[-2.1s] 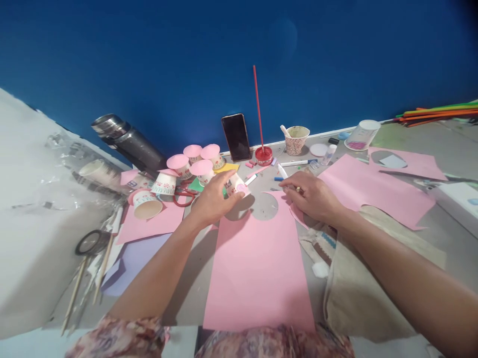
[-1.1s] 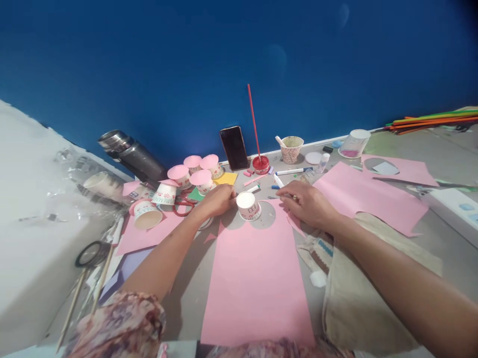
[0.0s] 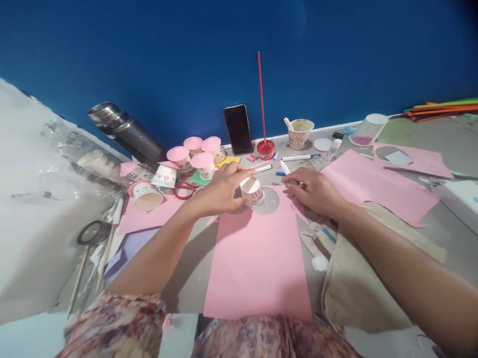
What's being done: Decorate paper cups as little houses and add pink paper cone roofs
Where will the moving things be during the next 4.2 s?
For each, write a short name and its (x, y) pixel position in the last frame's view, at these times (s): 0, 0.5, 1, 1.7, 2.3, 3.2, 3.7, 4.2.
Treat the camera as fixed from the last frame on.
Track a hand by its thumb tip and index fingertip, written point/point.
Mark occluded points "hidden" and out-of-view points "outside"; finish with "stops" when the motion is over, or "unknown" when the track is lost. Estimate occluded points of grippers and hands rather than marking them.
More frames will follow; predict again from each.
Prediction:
decorated white paper cup without roof: (252, 191) (241, 177) stops
metal bangle ring: (204, 202) (204, 202) (203, 200) (268, 249) (264, 237) (257, 231) (261, 234) (259, 231)
white marker with pink end: (285, 169) (284, 170) (283, 172) (297, 168) (299, 177) (303, 178) hidden hidden
pink paper sheet with two round cutouts: (258, 259) (258, 259) (258, 259) (258, 259) (241, 258) stops
left hand: (247, 198)/(257, 177) (234, 181)/(248, 162) (204, 211)/(203, 216) (258, 265)/(267, 269) (259, 257)/(264, 257) (249, 246)/(252, 260) (250, 247)/(255, 258) (250, 244)/(256, 246)
right hand: (290, 185)/(282, 185) (289, 187)/(281, 187) (286, 189)/(282, 190) (296, 184)/(293, 163) (285, 180)/(287, 174) (290, 179)/(292, 175) unknown

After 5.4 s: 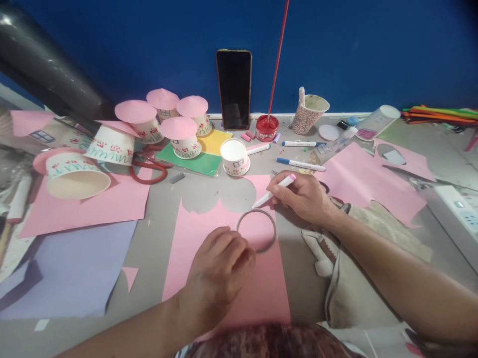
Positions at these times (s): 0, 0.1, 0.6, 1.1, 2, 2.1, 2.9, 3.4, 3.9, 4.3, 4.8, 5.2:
metal bangle ring: (256, 231) (257, 230) (258, 232) (258, 234) (259, 239) (260, 237) (258, 234) (261, 246) (259, 232) (258, 231) (258, 231) (244, 229)
white marker with pink end: (273, 191) (274, 191) (306, 213) (310, 263) (278, 294) (313, 290) (230, 221) (201, 237) (221, 212) (249, 189) (317, 187) (332, 168)
left hand: (242, 250)/(252, 261) (241, 249)/(252, 259) (242, 249)/(254, 256) (247, 251)/(253, 259) (239, 250)/(255, 239) (239, 252)/(254, 249) (238, 298)/(255, 256) (239, 308)/(252, 258) (243, 313)/(254, 258) (245, 292)/(252, 252) (251, 266)/(248, 252) (240, 248)/(235, 254)
right hand: (268, 186)/(271, 196) (270, 186)/(273, 195) (300, 207)/(299, 217) (305, 259)/(299, 263) (276, 298)/(269, 297) (299, 285)/(291, 288) (208, 221)/(237, 225) (198, 252)/(215, 242) (203, 210)/(222, 210) (238, 183)/(256, 196) (309, 178)/(313, 198) (332, 162)/(321, 168)

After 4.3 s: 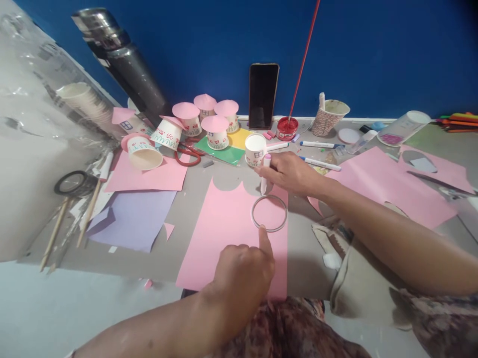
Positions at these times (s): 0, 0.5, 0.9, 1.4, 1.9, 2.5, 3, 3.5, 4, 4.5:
metal bangle ring: (270, 213) (268, 212) (257, 206) (182, 193) (188, 183) stops
white marker with pink end: (265, 174) (344, 176) (374, 161) (335, 146) (335, 152) (338, 150) (349, 139) (353, 137) stops
pink paper sheet with two round cutouts: (237, 229) (237, 229) (237, 229) (237, 229) (237, 229) (243, 238) (245, 225) (246, 213) stops
pink marker cap: (267, 135) (267, 135) (267, 135) (267, 135) (267, 135) (267, 135) (267, 135) (267, 135) (266, 133) (273, 126)
left hand: (253, 263)/(262, 231) (260, 240)/(258, 231) (252, 221)/(248, 227) (188, 205)/(184, 209) (209, 217)/(193, 224) (201, 228)/(191, 239) unknown
right hand: (257, 168)/(271, 181) (318, 167)/(321, 185) (342, 156)/(333, 162) (328, 169)/(320, 162) (337, 165)/(328, 162) (338, 161)/(329, 156) (349, 156)/(340, 153) (348, 155)/(337, 152) (343, 157)/(331, 156) (337, 158)/(327, 158)

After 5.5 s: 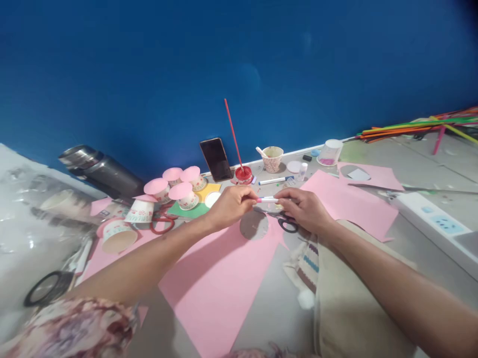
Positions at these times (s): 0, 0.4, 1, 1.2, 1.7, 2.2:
pink paper sheet with two round cutouts: (219, 273) (219, 273) (228, 278) (229, 275) (227, 274) (205, 265)
black-handled scissors: (285, 222) (285, 222) (283, 217) (285, 198) (284, 194) (284, 190)
pink marker cap: (259, 200) (265, 185) (263, 190) stops
left hand: (254, 200)/(258, 203) (234, 288)/(232, 252) (215, 267)/(205, 245) (216, 262)/(202, 243) (213, 247)/(200, 240) (172, 260)/(170, 249)
right hand: (279, 200)/(274, 202) (290, 198)/(287, 197) (291, 222)/(297, 223) (289, 209)/(290, 207) (280, 204)/(288, 205) (284, 202)/(282, 200)

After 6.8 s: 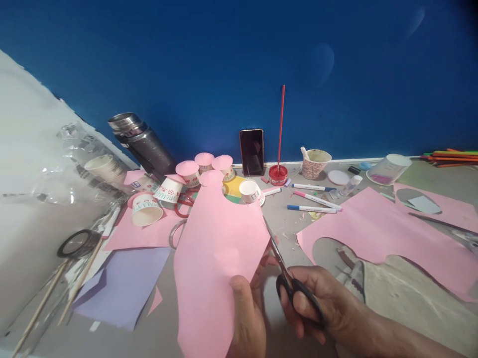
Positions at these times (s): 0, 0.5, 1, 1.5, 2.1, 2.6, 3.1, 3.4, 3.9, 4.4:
right hand: (292, 298)/(290, 315) (293, 297)/(292, 316) (303, 299)/(289, 318) (299, 300)/(294, 320) (292, 302)/(295, 328) (294, 301)/(300, 328) (294, 299)/(302, 324) (297, 298)/(303, 320) (292, 297)/(301, 321) (296, 298)/(304, 324)

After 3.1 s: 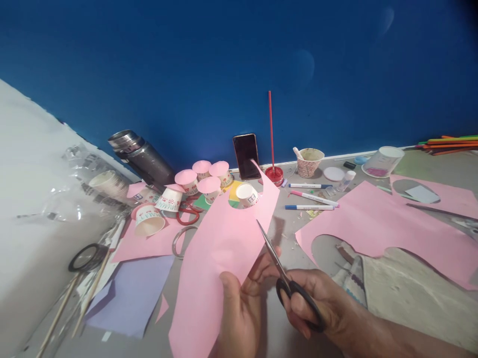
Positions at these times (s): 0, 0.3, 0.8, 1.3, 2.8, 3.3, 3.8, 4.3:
pink paper sheet with two round cutouts: (220, 252) (219, 254) (219, 254) (218, 254) (215, 256) (213, 257) stops
left hand: (228, 269)/(265, 255) (229, 267)/(267, 256) (231, 263)/(267, 253) (229, 265)/(266, 255) (224, 268)/(265, 269) (222, 268)/(260, 266) (224, 270)/(262, 275) (225, 269)/(259, 270)
right hand: (286, 297)/(300, 322) (289, 296)/(301, 318) (284, 295)/(299, 318) (289, 295)/(302, 322) (286, 301)/(302, 319) (283, 295)/(305, 318) (287, 294)/(303, 316) (283, 293)/(306, 315)

